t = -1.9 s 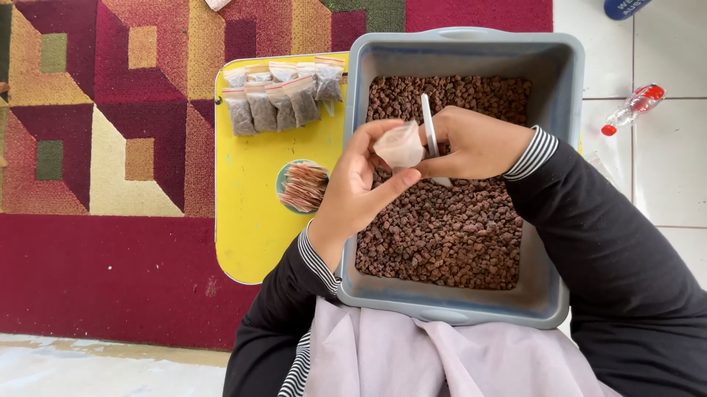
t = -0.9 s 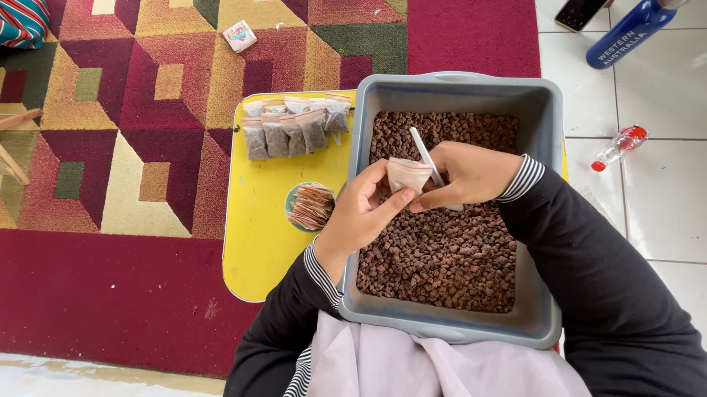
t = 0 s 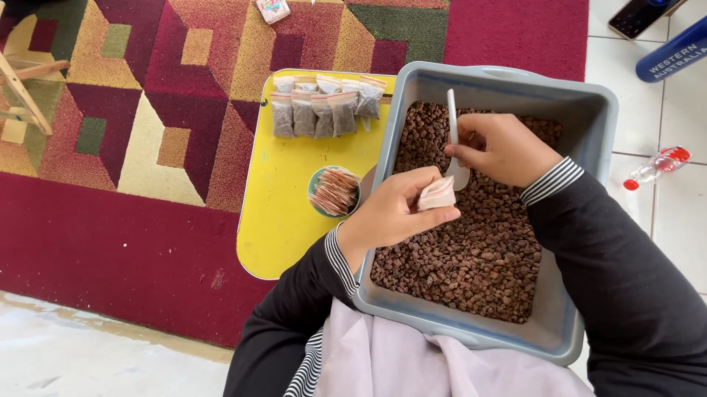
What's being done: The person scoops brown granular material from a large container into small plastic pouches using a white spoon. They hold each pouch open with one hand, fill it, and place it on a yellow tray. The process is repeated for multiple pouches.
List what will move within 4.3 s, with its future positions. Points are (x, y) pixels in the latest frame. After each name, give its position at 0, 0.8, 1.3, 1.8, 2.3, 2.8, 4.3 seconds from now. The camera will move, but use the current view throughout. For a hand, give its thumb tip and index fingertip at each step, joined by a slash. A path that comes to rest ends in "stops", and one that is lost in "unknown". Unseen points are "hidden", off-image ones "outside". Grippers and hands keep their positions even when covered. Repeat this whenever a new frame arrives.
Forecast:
small clear zip pouch: (437, 195) (453, 209) (455, 209) (458, 223) (456, 215) (458, 211) (445, 172)
white plastic spoon: (454, 140) (445, 154) (461, 128) (503, 110) (517, 129) (554, 147) (476, 174)
left hand: (451, 209)/(443, 205) (454, 225)/(468, 194) (460, 235)/(466, 193) (464, 236)/(471, 216) (463, 229)/(460, 209) (463, 228)/(467, 205) (441, 178)/(445, 171)
right hand: (450, 145)/(454, 148) (442, 159)/(452, 165) (453, 125)/(457, 130) (493, 93)/(496, 105) (502, 123)/(497, 136) (530, 143)/(529, 152) (430, 202)/(458, 204)

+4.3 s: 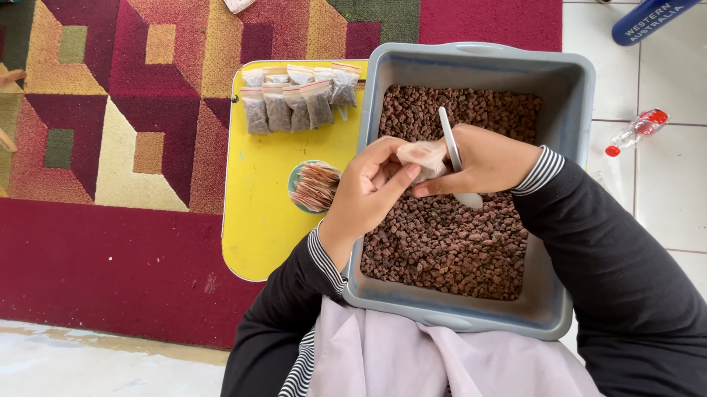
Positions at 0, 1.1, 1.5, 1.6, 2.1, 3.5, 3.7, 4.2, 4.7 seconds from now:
small clear zip pouch: (423, 159) (419, 164) (418, 167) (418, 164) (412, 168) (434, 183) stops
white plastic spoon: (455, 158) (443, 172) (441, 179) (442, 177) (430, 175) (424, 136) (424, 131) (440, 110) (424, 136)
left hand: (419, 166)/(423, 158) (428, 179)/(432, 164) (425, 176)/(434, 174) (423, 176)/(437, 170) (424, 175)/(419, 177) (439, 211)/(441, 162) (440, 204)/(443, 170) (440, 197)/(441, 174) (442, 201)/(439, 175)
right hand: (411, 191)/(439, 190) (415, 186)/(430, 199) (407, 189)/(425, 200) (411, 188)/(429, 198) (418, 192)/(420, 184) (415, 146)/(432, 149) (416, 137)/(429, 139) (426, 114)/(434, 117) (414, 145)/(432, 150)

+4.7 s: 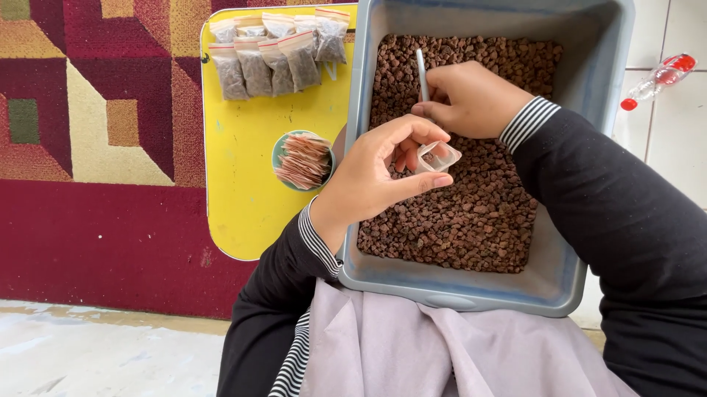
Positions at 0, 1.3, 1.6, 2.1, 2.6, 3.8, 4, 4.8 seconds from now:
small clear zip pouch: (437, 158) (435, 152) (435, 155) (445, 172) (449, 211) (442, 168) (439, 161) (441, 171)
white plastic spoon: (425, 96) (416, 95) (408, 106) (419, 93) (481, 56) (460, 59) (432, 101) (437, 93)
left hand: (449, 180)/(445, 147) (439, 157)/(451, 142) (438, 157)/(453, 144) (452, 190)/(461, 156) (453, 237)/(462, 203) (451, 193)/(454, 154) (448, 179)/(449, 147) (452, 190)/(454, 163)
right hand: (414, 108)/(435, 113) (402, 108)/(421, 111) (395, 117)/(419, 121) (404, 94)/(418, 104) (479, 15)/(476, 36) (441, 59)/(455, 66) (417, 106)/(436, 113) (420, 84)/(434, 95)

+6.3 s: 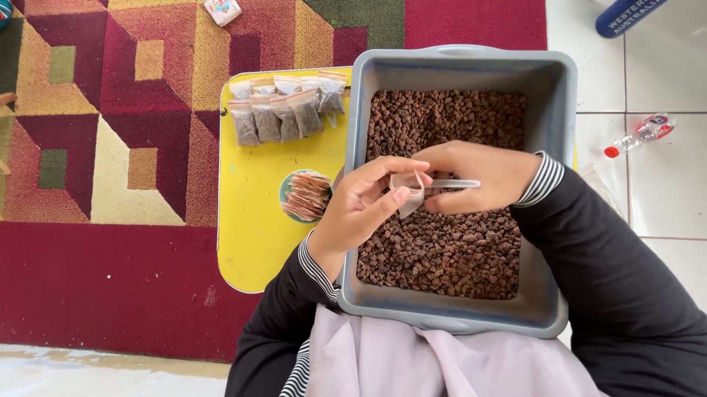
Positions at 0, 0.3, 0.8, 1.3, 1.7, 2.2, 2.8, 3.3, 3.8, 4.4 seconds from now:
small clear zip pouch: (408, 191) (396, 175) (417, 169) (418, 174) (412, 166) (416, 179) (423, 184) (414, 197) (426, 179) (428, 190)
white plastic spoon: (436, 183) (436, 176) (442, 176) (442, 177) (439, 180) (433, 134) (427, 121) (422, 157) (416, 133) (415, 168)
left hand: (409, 190)/(428, 169) (412, 196)/(406, 144) (415, 178)/(416, 173) (417, 189)/(415, 185) (413, 166)/(428, 170) (420, 186)/(416, 183) (428, 196)/(431, 168) (424, 198)/(431, 189) (429, 206)/(425, 169) (421, 190)/(438, 178)
right hand: (425, 202)/(409, 198) (407, 199)/(423, 189) (410, 204)/(408, 195) (408, 207)/(415, 198) (409, 195)/(411, 199) (422, 143)/(424, 137) (412, 122)/(427, 131) (409, 160)/(423, 166) (402, 135)/(413, 140) (409, 165)/(427, 176)

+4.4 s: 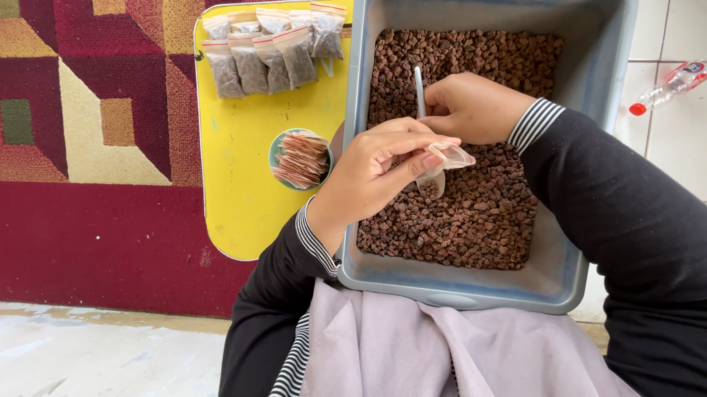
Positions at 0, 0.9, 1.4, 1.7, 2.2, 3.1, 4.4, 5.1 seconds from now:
small clear zip pouch: (446, 158) (448, 167) (457, 190) (457, 186) (452, 173) (438, 140) (439, 152) (438, 162)
white plastic spoon: (424, 127) (427, 110) (495, 62) (531, 75) (566, 66) (429, 88) (430, 88) (424, 92)
left hand: (437, 158)/(458, 143) (447, 176)/(450, 153) (453, 201)/(456, 182) (454, 200)/(459, 171) (451, 183)/(455, 163) (434, 141)/(443, 126) (434, 149)/(446, 131) (438, 157)/(443, 144)
right hand: (418, 123)/(438, 136) (411, 113)/(437, 126) (497, 4)/(489, 46) (550, 6)/(530, 48) (628, 21)/(582, 34) (415, 92)/(441, 110) (412, 92)/(444, 103) (407, 89)/(436, 102)

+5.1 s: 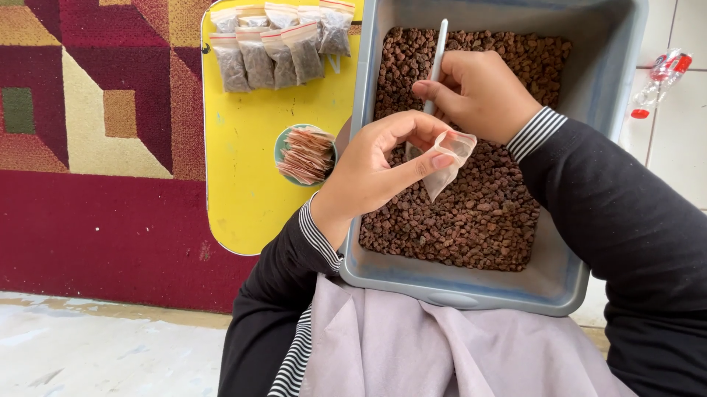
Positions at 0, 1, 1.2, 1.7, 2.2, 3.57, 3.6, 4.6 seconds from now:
small clear zip pouch: (447, 160) (463, 189) (461, 182) (456, 161) (438, 148) (438, 142) (440, 146) (444, 144)
white plastic spoon: (432, 90) (501, 51) (543, 46) (617, 82) (471, 136) (465, 142) (465, 141) (471, 137)
left hand: (447, 155)/(452, 143) (464, 199)/(468, 176) (463, 189)/(469, 167) (462, 164)/(455, 147) (441, 141)/(424, 144) (449, 163)/(443, 140) (448, 163)/(442, 143) (453, 162)/(448, 134)
right hand: (415, 87)/(444, 101) (495, 11)/(494, 39) outside/(533, 41) (636, 63)/(574, 77) (435, 176)/(438, 147) (438, 165)/(454, 171) (438, 168)/(454, 172) (435, 163)/(471, 166)

